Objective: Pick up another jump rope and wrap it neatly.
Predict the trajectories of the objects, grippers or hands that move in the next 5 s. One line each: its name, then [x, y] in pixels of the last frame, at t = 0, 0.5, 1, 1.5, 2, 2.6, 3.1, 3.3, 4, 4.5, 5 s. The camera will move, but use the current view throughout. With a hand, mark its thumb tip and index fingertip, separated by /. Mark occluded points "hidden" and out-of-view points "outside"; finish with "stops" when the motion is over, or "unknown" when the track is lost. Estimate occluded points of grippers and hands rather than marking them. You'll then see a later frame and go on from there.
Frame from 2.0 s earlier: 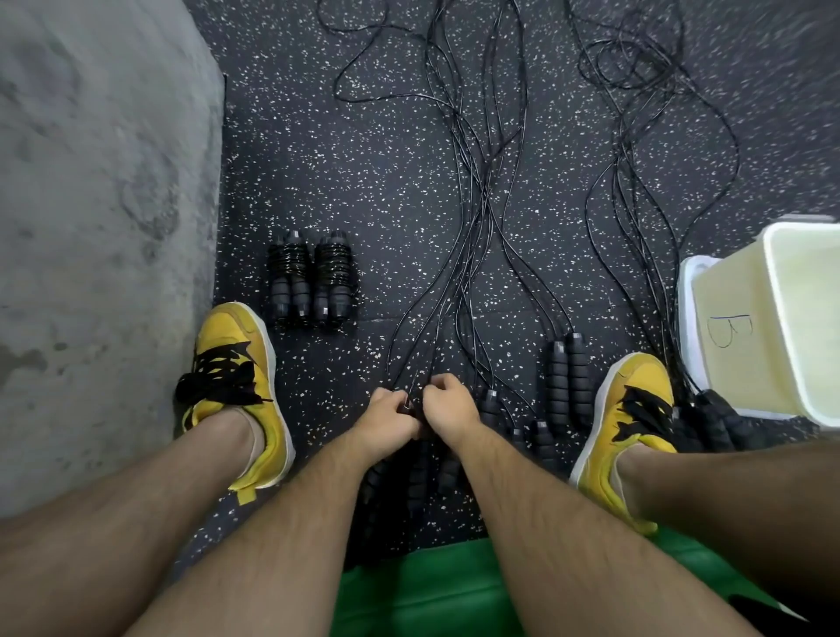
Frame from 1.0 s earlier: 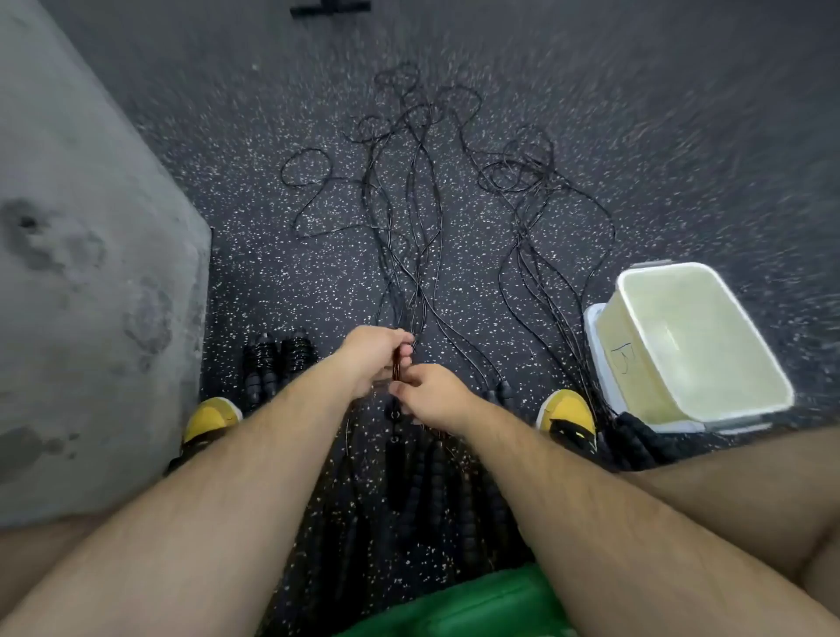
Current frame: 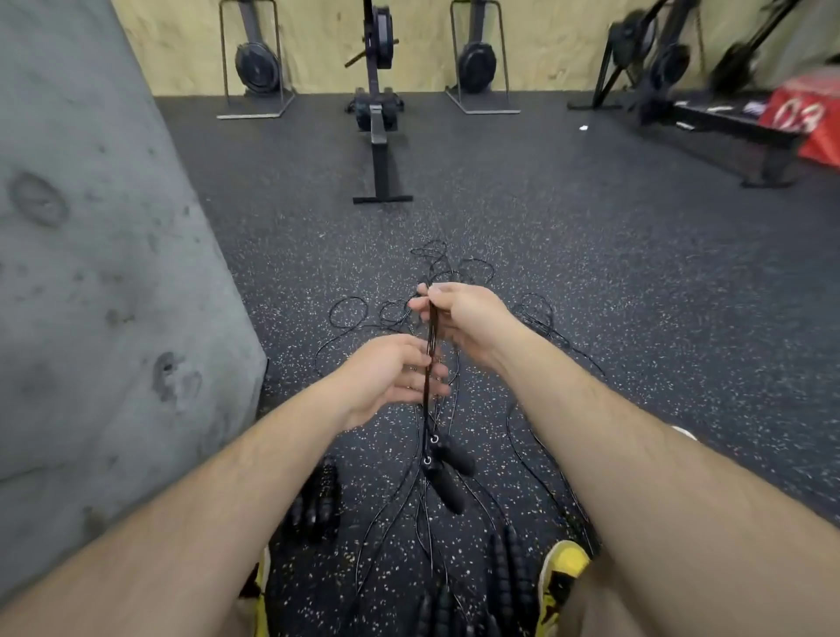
black jump rope with foam handles: [446, 470] [398, 447] [404, 487] [384, 427] [411, 445] [415, 404] [406, 378] [413, 380] [413, 380] [406, 334] [407, 338]
left hand: [423, 360]/[440, 355] [400, 293]/[415, 297] [384, 264]/[399, 247] [402, 333]/[408, 340] [384, 283]/[405, 306] [403, 293]/[405, 299] [411, 348]/[413, 337] [408, 358]/[411, 349] [418, 328]/[414, 325] [396, 297]/[398, 316] [398, 357]/[398, 310]
right hand: [433, 294]/[418, 294] [409, 345]/[400, 345] [385, 304]/[374, 305] [399, 272]/[389, 283] [392, 316]/[407, 331] [389, 341]/[399, 343] [398, 296]/[422, 319] [405, 291]/[431, 316] [410, 286]/[425, 313] [404, 374]/[420, 319] [419, 366]/[415, 322]

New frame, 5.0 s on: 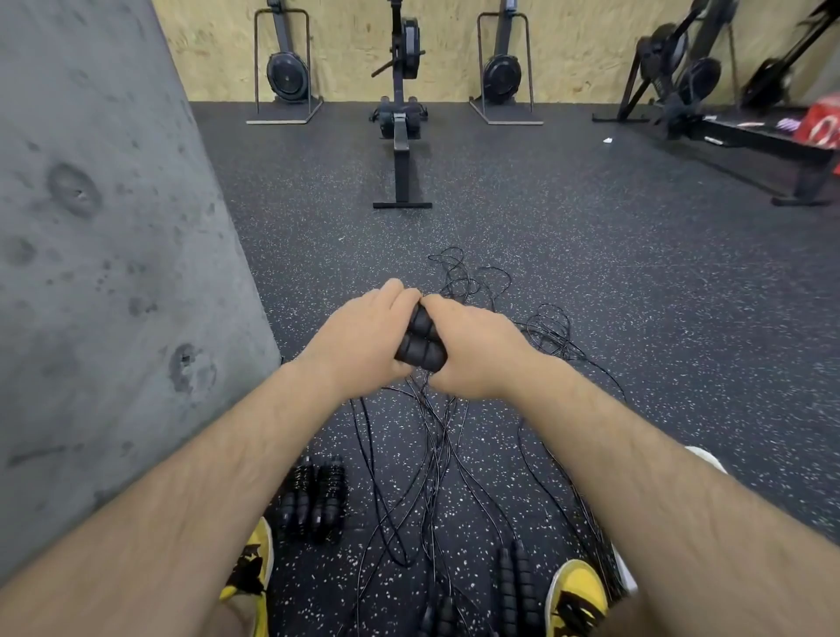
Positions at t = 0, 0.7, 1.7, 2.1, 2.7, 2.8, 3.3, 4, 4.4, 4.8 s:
black jump rope with foam handles: [420, 339] [410, 318] [319, 238] [350, 315] [399, 310] [401, 309] [406, 311] [389, 330] [406, 352] [413, 316]
left hand: [411, 358]/[413, 310] [429, 358]/[403, 277] [333, 266]/[308, 204] [345, 342]/[359, 273] [404, 343]/[404, 266] [404, 340]/[405, 268] [407, 344]/[404, 273] [398, 356]/[381, 303] [405, 385]/[408, 317] [421, 351]/[410, 282]
right hand: [431, 368]/[429, 323] [423, 339]/[434, 301] [275, 343]/[283, 362] [402, 307]/[409, 314] [429, 303]/[445, 328] [434, 303]/[442, 321] [448, 302]/[445, 306] [443, 310]/[456, 318] [457, 293]/[451, 302] [446, 342]/[435, 360]

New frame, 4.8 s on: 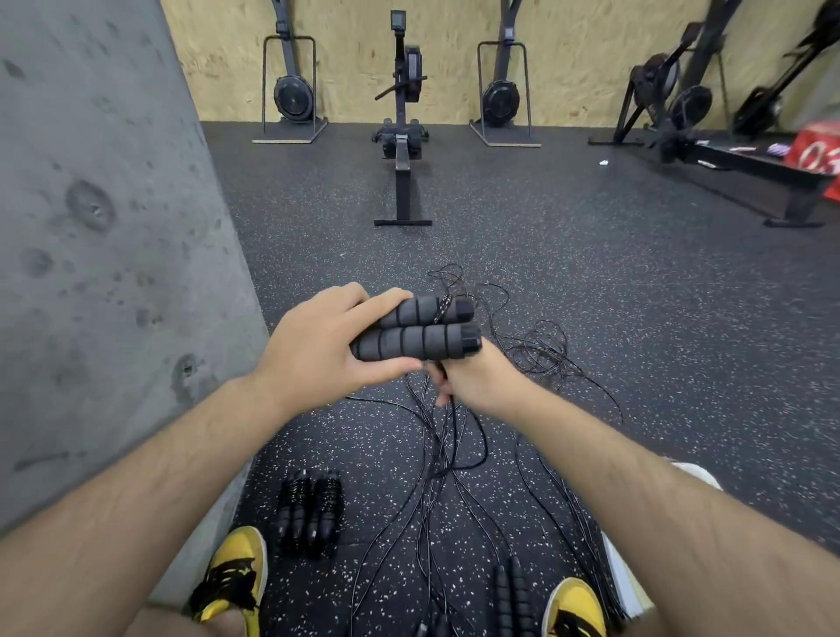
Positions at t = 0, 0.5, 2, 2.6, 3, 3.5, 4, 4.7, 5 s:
black jump rope with foam handles: [411, 328] [408, 326] [405, 306] [372, 285] [362, 321] [417, 377] [411, 310] [374, 326] [383, 349]
left hand: [418, 361]/[408, 296] [411, 357]/[401, 289] [412, 334]/[402, 278] [380, 310]/[354, 263] [369, 348]/[348, 303] [415, 405]/[421, 334] [417, 339]/[398, 277] [386, 353]/[344, 313] [382, 374]/[361, 335]
right hand: [443, 354]/[432, 371] [430, 356]/[427, 375] [426, 320]/[421, 332] [413, 306]/[398, 350] [416, 318]/[436, 333] [455, 294]/[453, 309] [423, 343]/[418, 368] [422, 341]/[436, 359] [420, 334]/[432, 346]

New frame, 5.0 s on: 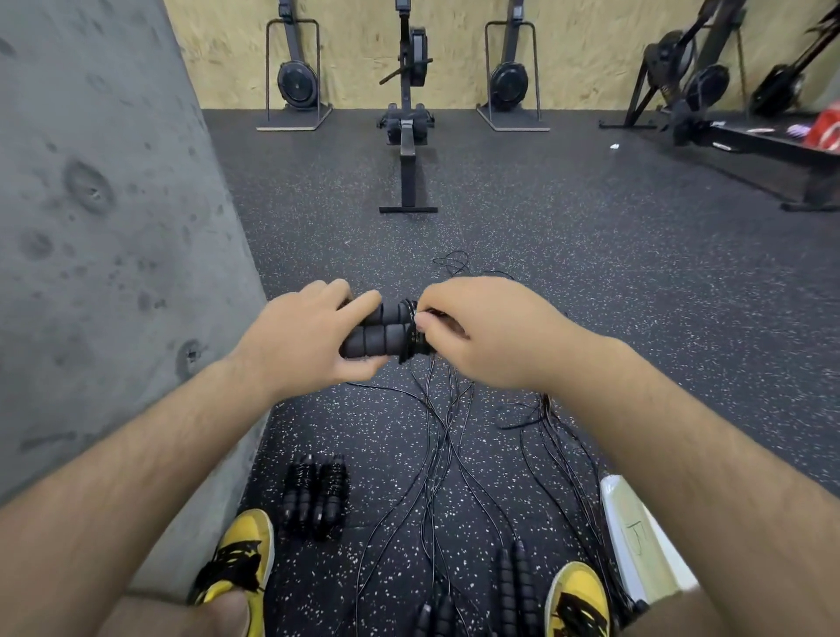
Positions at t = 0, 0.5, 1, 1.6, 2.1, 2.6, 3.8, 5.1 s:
black jump rope with foam handles: [382, 331] [443, 331] [398, 273] [384, 330] [437, 316] [358, 275] [399, 304] [417, 355]
left hand: [382, 357]/[360, 318] [422, 370]/[425, 294] [387, 312]/[377, 249] [373, 358]/[372, 308] [419, 357]/[422, 290] [355, 308]/[342, 260] [388, 341]/[387, 279] [390, 394]/[400, 310]
right hand: [418, 314]/[431, 326] [455, 323]/[442, 319] [418, 315]/[400, 338] [429, 289]/[433, 296] [459, 326]/[447, 344] [379, 338]/[387, 372] [387, 356]/[385, 376] [395, 283]/[401, 295]

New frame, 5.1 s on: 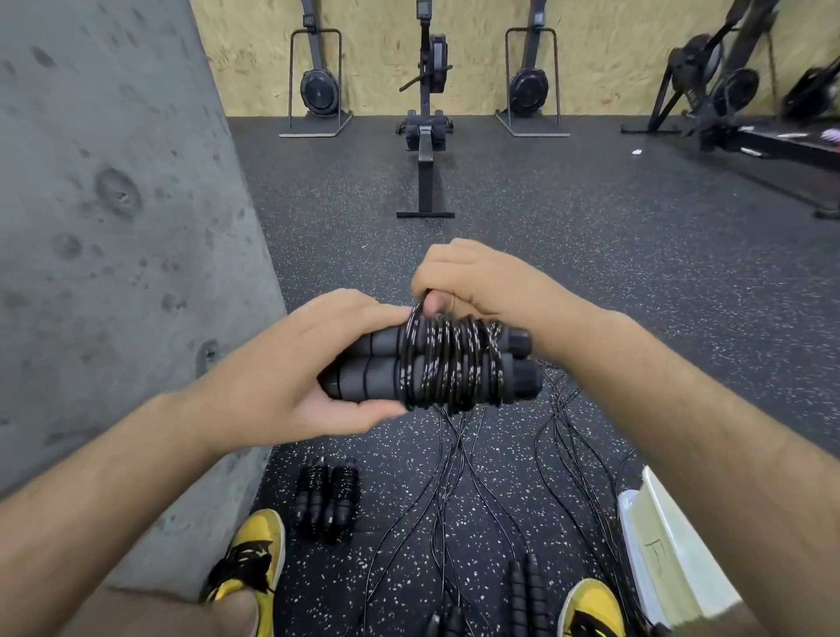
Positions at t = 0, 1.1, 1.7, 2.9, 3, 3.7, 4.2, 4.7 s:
black jump rope with foam handles: [430, 361] [375, 237] [362, 253] [380, 266] [379, 264] [375, 266] [373, 264] [369, 261]
left hand: [402, 399]/[414, 315] [340, 237]/[362, 182] [359, 284]/[346, 209] [389, 304]/[365, 220] [388, 299]/[363, 220] [374, 307]/[364, 217] [365, 309]/[360, 212] [347, 306]/[355, 215]
right hand: [409, 288]/[416, 300] [383, 286]/[384, 253] [412, 262]/[420, 174] [415, 280]/[399, 259] [416, 278]/[400, 260] [410, 266]/[414, 286] [397, 271]/[405, 297] [412, 327]/[401, 274]

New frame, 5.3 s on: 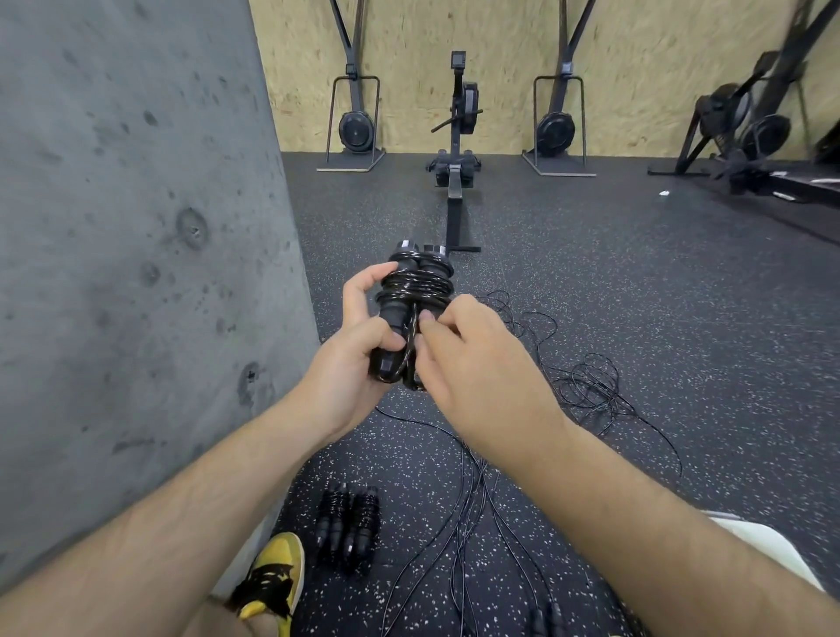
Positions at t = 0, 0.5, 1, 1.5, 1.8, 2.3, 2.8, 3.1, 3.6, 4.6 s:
black jump rope with foam handles: [415, 309] [411, 304] [416, 297] [432, 304] [436, 308] [433, 301] [439, 306] [406, 319] [385, 413] [395, 524]
left hand: [397, 348]/[404, 271] [397, 352]/[397, 261] [396, 341]/[410, 262] [415, 347]/[427, 263] [422, 350]/[429, 270] [448, 346]/[401, 250] [436, 347]/[418, 273] [383, 334]/[388, 291] [379, 427]/[380, 400] [382, 542]/[385, 514]
right hand: [425, 334]/[436, 337] [429, 343]/[424, 310] [418, 341]/[420, 330] [435, 340]/[446, 345] [435, 336]/[448, 342] [424, 336]/[445, 341] [446, 332]/[445, 269] [421, 345]/[407, 294] [388, 429]/[384, 396] [412, 533]/[418, 525]

